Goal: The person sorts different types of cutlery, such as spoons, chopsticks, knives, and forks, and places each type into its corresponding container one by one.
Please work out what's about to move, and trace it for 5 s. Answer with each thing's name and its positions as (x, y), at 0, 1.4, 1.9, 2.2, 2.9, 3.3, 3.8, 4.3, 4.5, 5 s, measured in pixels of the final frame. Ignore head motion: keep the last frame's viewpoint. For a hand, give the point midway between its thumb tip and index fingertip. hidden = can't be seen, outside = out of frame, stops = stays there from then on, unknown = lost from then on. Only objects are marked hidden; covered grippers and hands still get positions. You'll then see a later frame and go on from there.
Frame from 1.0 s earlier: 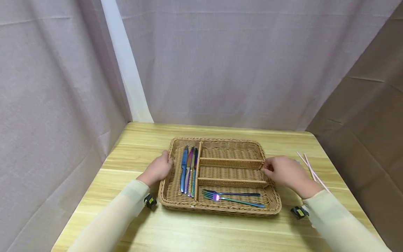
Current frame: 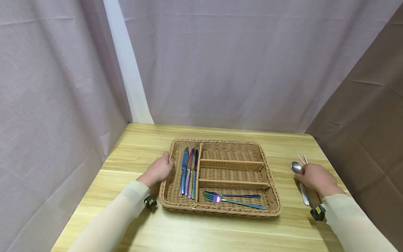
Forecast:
spoon with white handle: (302, 184) (303, 179) (291, 167) (284, 163) (268, 157) (256, 159) (242, 161) (230, 168) (229, 169) (227, 172)
right hand: (305, 176) (308, 176) (295, 169) (288, 164) (272, 160) (260, 161) (247, 162) (240, 167) stops

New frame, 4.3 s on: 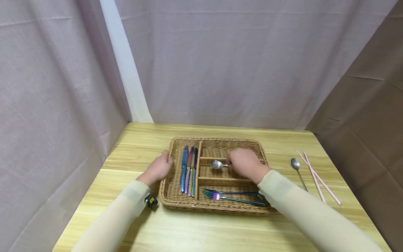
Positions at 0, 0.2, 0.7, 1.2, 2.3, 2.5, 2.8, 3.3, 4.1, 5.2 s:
right hand: (239, 165) (238, 165) (237, 166) (235, 166) (235, 167) (240, 164) (244, 164) (249, 157) (274, 155) (300, 169)

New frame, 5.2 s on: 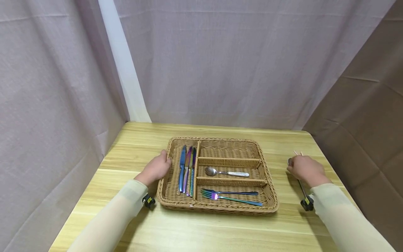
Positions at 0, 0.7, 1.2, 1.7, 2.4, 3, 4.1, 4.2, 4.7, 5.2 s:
all-metal silver spoon: (300, 184) (300, 181) (300, 181) (299, 180) (292, 178) (286, 170) (254, 160) (252, 160) (240, 168) (237, 171)
right hand: (297, 169) (302, 172) (303, 172) (303, 174) (294, 169) (285, 159) (256, 150) (253, 151) (240, 163) (235, 170)

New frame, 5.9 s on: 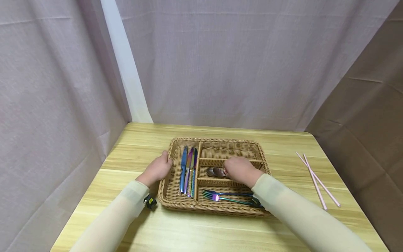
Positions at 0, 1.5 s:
right hand: (236, 173) (273, 152)

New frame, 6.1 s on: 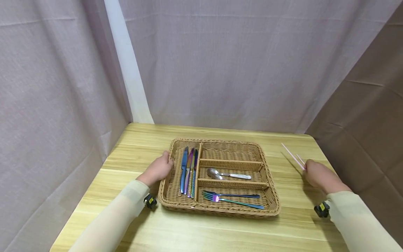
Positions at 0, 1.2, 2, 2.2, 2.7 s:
pink chopstick: hidden (257, 147) (238, 145) stops

